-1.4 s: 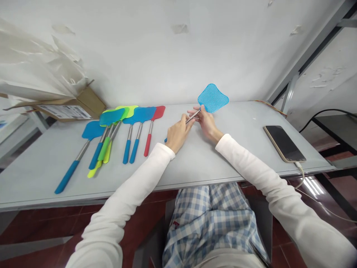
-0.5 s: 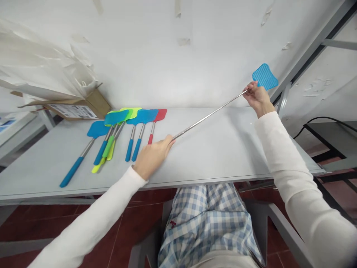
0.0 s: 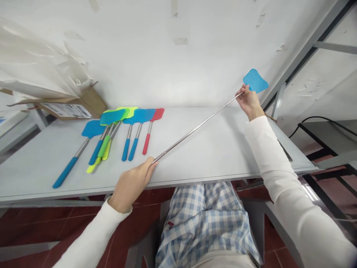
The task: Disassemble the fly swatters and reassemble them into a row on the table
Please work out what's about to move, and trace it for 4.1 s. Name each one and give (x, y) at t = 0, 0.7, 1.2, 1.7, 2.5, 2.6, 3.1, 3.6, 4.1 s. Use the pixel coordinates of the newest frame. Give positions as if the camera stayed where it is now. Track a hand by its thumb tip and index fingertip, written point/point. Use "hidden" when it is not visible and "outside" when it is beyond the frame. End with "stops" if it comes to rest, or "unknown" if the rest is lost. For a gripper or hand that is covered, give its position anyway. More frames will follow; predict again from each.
blue telescopic fly swatter: (198, 127) (208, 114) (202, 120) (171, 124) (123, 134) (119, 135) (90, 140) stops
left hand: (155, 165)/(149, 169) (162, 143)/(158, 144) (189, 136)/(186, 140) (166, 141)/(165, 141) unknown
right hand: (247, 85)/(246, 85) (256, 83)/(247, 85) (214, 103)/(199, 109) (186, 131)/(180, 132) (200, 134)/(199, 140) stops

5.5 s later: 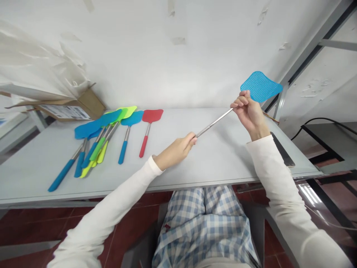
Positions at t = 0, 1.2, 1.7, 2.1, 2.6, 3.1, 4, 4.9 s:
blue telescopic fly swatter: (222, 117) (212, 119) (201, 129) (185, 133) (183, 136) (184, 136) (190, 133) (204, 126)
left hand: (196, 140)/(193, 146) (176, 150)/(171, 158) (162, 159)/(157, 166) (149, 162)/(149, 164) (141, 170)/(140, 172) (140, 168)/(140, 167) (154, 160)/(149, 167) (178, 145)/(175, 152)
right hand: (245, 82)/(241, 95) (244, 79)/(252, 81) (258, 86)/(264, 87) (224, 102)/(220, 109) (230, 98)/(222, 108) (230, 96)/(223, 108) (227, 101)/(222, 111) (227, 103)/(221, 113)

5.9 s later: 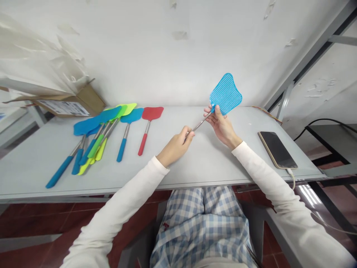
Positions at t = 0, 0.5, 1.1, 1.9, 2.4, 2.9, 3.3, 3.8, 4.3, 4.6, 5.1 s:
blue telescopic fly swatter: (206, 118) (208, 116) (212, 113) (203, 118) (205, 119) (205, 119) (204, 121) (123, 119) (88, 134) hidden hidden
left hand: (193, 133)/(192, 138) (198, 129)/(197, 133) (185, 136)/(183, 142) (151, 152)/(152, 156) (166, 146)/(163, 152) (186, 133)/(183, 140) (199, 127)/(201, 129) (123, 126)/(118, 123) (95, 136)/(93, 132) (121, 134)/(123, 131) (91, 159)/(99, 151)
right hand: (217, 104)/(208, 107) (211, 109)/(202, 113) (235, 87)/(232, 98) (255, 83)/(250, 86) (246, 88)/(238, 98) (226, 102)/(215, 112) (207, 114)/(198, 124) (189, 145)/(186, 146) (190, 145)/(186, 147) (190, 147)/(185, 150) (190, 147)/(185, 151)

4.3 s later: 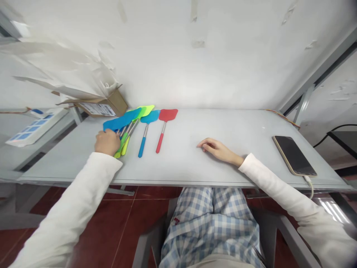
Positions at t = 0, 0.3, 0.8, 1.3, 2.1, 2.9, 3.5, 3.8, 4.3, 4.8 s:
blue telescopic fly swatter: (146, 131) (146, 131) (146, 131) (146, 134) (162, 127) (221, 125) (217, 125) (219, 125) (214, 126) (211, 127)
left hand: (121, 133)/(119, 130) (143, 133)/(144, 130) (118, 153)/(124, 147) (146, 143)/(147, 140) (164, 137)/(166, 129) (213, 132)/(211, 132) (196, 141)/(193, 141) (192, 143)/(189, 144) (180, 149)/(178, 154) (176, 150)/(172, 155)
right hand: (203, 146)/(199, 148) (203, 148)/(198, 150) (203, 148)/(198, 151) (203, 149)/(198, 151) (203, 147)/(198, 148) (224, 117)/(222, 121) (240, 106)/(239, 111) (246, 103)/(246, 109) (249, 94)/(247, 102) (248, 99)/(241, 103)

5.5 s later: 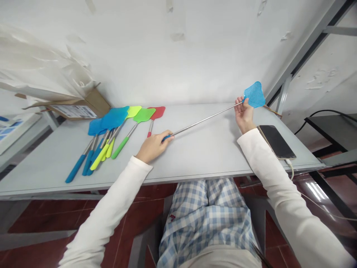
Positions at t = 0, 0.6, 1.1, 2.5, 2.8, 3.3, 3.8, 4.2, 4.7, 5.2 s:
blue telescopic fly swatter: (211, 117) (209, 121) (207, 122) (203, 120) (208, 118) (198, 107) (203, 120) (203, 123) (204, 123) (212, 103)
left hand: (174, 138)/(173, 139) (185, 134)/(185, 137) (188, 134)/(188, 138) (197, 128)/(194, 132) (186, 137)/(186, 143) (171, 140)/(166, 150) (174, 144)/(165, 153) (168, 149)/(158, 158) (168, 150)/(161, 158) (186, 132)/(182, 140)
right hand: (243, 96)/(239, 98) (233, 104)/(225, 109) (225, 108)/(218, 114) (203, 108)/(202, 118) (219, 91)/(220, 101) (227, 63)/(222, 75) (237, 87)/(239, 89) (241, 88)/(241, 89) (243, 93)/(240, 92) (209, 97)/(208, 105)

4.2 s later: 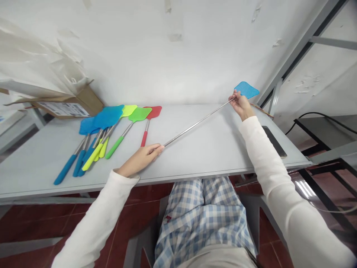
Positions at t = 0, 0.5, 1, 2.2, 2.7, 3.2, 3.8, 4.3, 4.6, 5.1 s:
blue telescopic fly swatter: (200, 122) (201, 123) (209, 103) (199, 123) (193, 125) (151, 123) (122, 128) stops
red telescopic fly swatter: (147, 127) (147, 127) (147, 127) (147, 127) (147, 127) (147, 127) (145, 126) (185, 129) (198, 122) (209, 120)
left hand: (165, 148)/(155, 157) (165, 149)/(158, 157) (183, 131)/(179, 139) (174, 143)/(171, 152) (189, 133)/(187, 144) (150, 136)/(146, 129) (140, 130)/(140, 128) (175, 139)/(179, 136) (190, 137)/(193, 132) (203, 131)/(203, 134)
right hand: (236, 89)/(236, 90) (238, 94)/(236, 93) (206, 97)/(205, 105) (226, 98)/(222, 102) (198, 111)/(194, 115) (192, 126)/(188, 128) (191, 128)/(190, 133) (195, 127)/(195, 129) (201, 114)/(200, 119) (210, 108)/(208, 113)

